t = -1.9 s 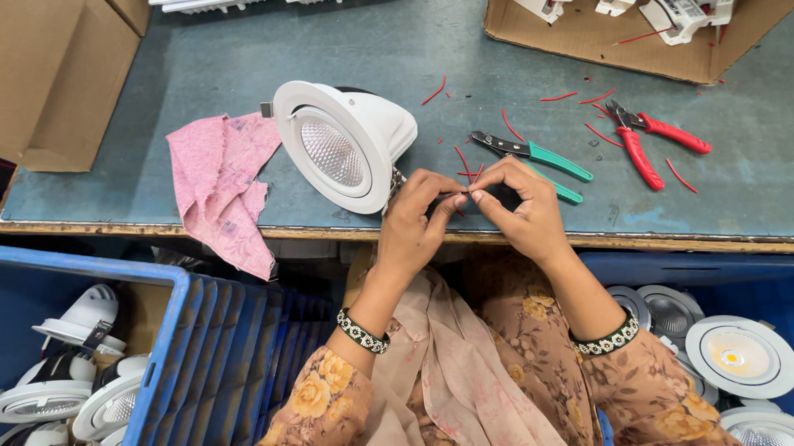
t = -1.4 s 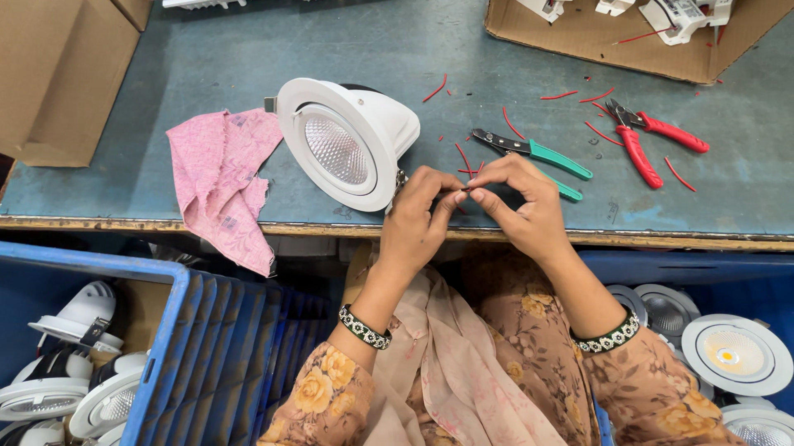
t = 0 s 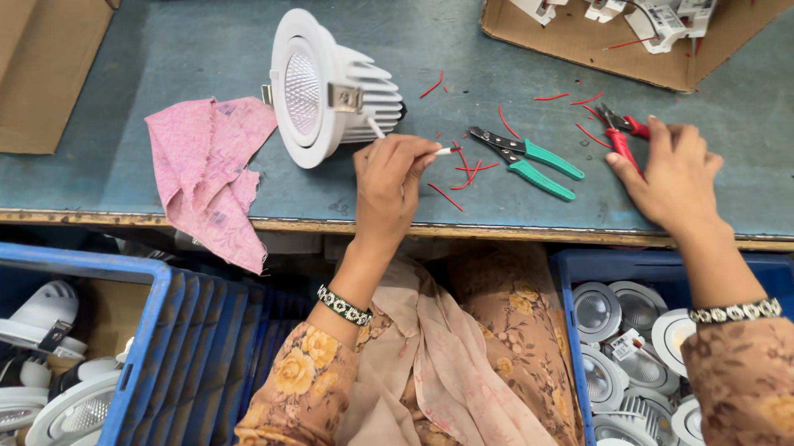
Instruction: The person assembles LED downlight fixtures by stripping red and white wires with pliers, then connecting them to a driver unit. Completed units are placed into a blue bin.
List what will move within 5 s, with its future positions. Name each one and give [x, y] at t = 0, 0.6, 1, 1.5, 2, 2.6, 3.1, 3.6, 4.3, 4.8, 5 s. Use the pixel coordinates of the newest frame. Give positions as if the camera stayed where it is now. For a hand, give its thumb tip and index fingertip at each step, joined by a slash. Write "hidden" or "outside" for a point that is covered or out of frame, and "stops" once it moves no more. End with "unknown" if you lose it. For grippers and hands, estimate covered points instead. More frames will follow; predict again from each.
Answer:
white finned LED downlight with cable: [330, 90] [331, 85] [329, 84] [331, 82] [332, 80] [333, 79] [332, 78] [336, 75] [334, 81] [336, 84] [339, 87]
red-handled cutting pliers: [630, 136] [549, 186] [503, 167] [501, 165] [501, 167] [500, 163] [498, 164] [497, 164] [554, 145] [494, 174] [459, 221]
right hand: [612, 162]/[655, 125] [556, 203]/[555, 156] [517, 191]/[516, 144] [517, 189]/[516, 146] [515, 187]/[520, 152] [510, 178]/[521, 149] [511, 179]/[520, 152] [509, 180]/[519, 154] [527, 183]/[527, 143] [475, 215]/[468, 165] [453, 236]/[447, 194]

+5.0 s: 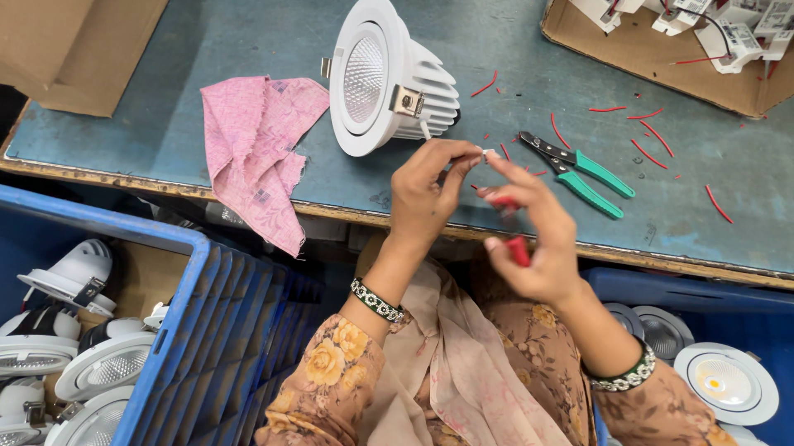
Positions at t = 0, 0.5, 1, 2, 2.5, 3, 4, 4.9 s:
white finned LED downlight with cable: [390, 79] [382, 91] [383, 89] [388, 83] [375, 109] [378, 97] stops
red-handled cutting pliers: [511, 227] [472, 243] [575, 165] [517, 163] [541, 150] [555, 169] [524, 186] [528, 189]
left hand: [473, 156]/[473, 147] [454, 166]/[473, 155] [464, 156]/[466, 154] [477, 162]/[465, 169] [481, 185]/[466, 167] [473, 174]/[454, 165] stops
right hand: [493, 240]/[492, 197] [465, 249]/[468, 207] [519, 170]/[540, 157] [479, 175]/[499, 153] [489, 173]/[510, 147] [533, 195]/[545, 146] [538, 220]/[522, 163] [538, 223]/[524, 168]

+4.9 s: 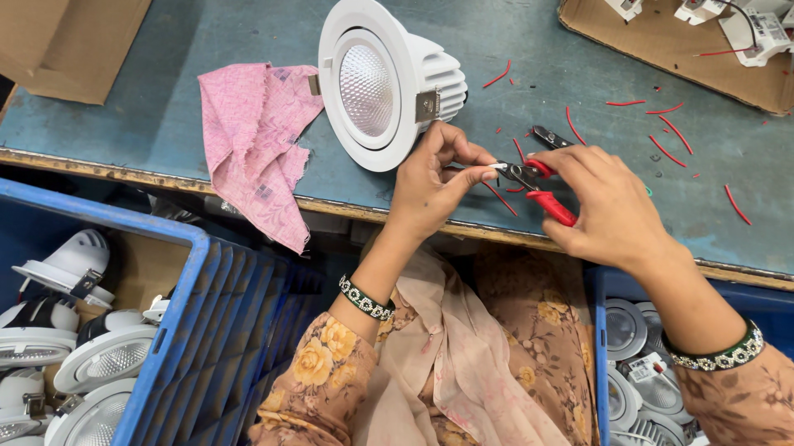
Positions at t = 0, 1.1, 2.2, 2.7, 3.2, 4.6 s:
red-handled cutting pliers: [541, 185] [538, 187] [527, 196] [527, 194] [569, 168] [534, 154]
left hand: [489, 170]/[465, 153] [484, 161]/[459, 153] [480, 158]/[455, 154] [481, 160]/[456, 155] [478, 162]/[459, 159] [489, 176]/[486, 155]
right hand: [550, 220]/[537, 163] [530, 219]/[520, 193] [519, 224]/[506, 214] [515, 224]/[513, 204] [554, 188]/[528, 185] [505, 171]/[509, 153]

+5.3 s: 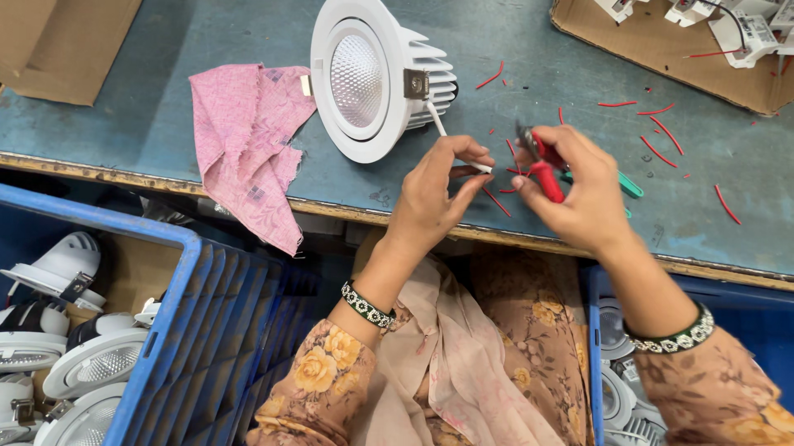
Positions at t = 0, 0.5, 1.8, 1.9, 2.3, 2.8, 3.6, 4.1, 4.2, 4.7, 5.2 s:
red-handled cutting pliers: [541, 164] [546, 172] [542, 174] [543, 176] [541, 181] [542, 176] [548, 174] [547, 178] [547, 178] [655, 106] [638, 136]
right hand: [520, 183]/[527, 146] [556, 175]/[549, 144] [553, 176]/[551, 154] [552, 186]/[549, 160] [545, 201]/[544, 167] [547, 186]/[548, 149] [553, 195]/[549, 158] [559, 201]/[550, 156] [558, 200]/[550, 156] [618, 136]/[629, 112] [610, 154]/[638, 125]

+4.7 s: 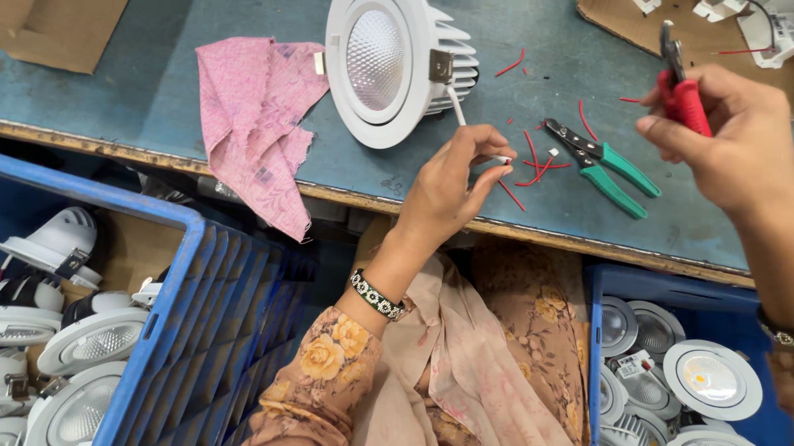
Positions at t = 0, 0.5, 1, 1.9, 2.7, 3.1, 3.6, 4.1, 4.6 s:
white finned LED downlight with cable: [397, 63] [396, 65] [401, 66] [405, 58] [405, 55] [407, 57] [409, 75] [419, 68] [380, 125]
red-handled cutting pliers: [681, 97] [657, 128] [663, 137] stops
left hand: [506, 166]/[495, 137] [509, 169]/[502, 141] [490, 162]/[502, 144] [497, 147]/[504, 131] [500, 150]/[495, 129] [488, 152]/[485, 134] [477, 163]/[481, 147] [476, 159]/[484, 145] [483, 171]/[482, 159]
right hand: [640, 128]/[653, 103] [628, 146]/[660, 117] [503, 180]/[524, 163] [525, 156]/[545, 129] [533, 152]/[546, 144] [547, 142]/[561, 121] [540, 222]/[572, 169] [538, 208]/[558, 192] [523, 206]/[529, 201]

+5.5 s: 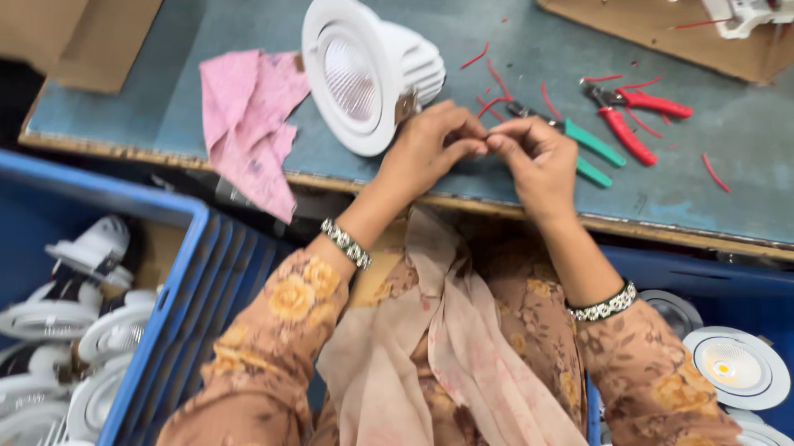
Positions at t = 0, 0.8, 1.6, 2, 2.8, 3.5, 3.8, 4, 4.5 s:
white finned LED downlight with cable: [370, 73] [378, 67] [380, 61] [379, 35] stops
green-handled wire stripper: [564, 138] [564, 138] [564, 138] [566, 120] [530, 112] [516, 117] [511, 116] [511, 116] [520, 120]
left hand: [484, 145]/[478, 133] [484, 123]/[483, 124] [494, 126]/[492, 112] [476, 101]/[473, 97] [470, 102]/[472, 97] [462, 103]/[465, 98] stops
right hand: [495, 136]/[496, 133] [502, 136]/[504, 134] [536, 120]/[550, 105] [563, 136]/[586, 115] [548, 132]/[536, 100] [536, 141]/[521, 100] [533, 139]/[518, 99] [530, 140]/[517, 98] [504, 142]/[544, 131]

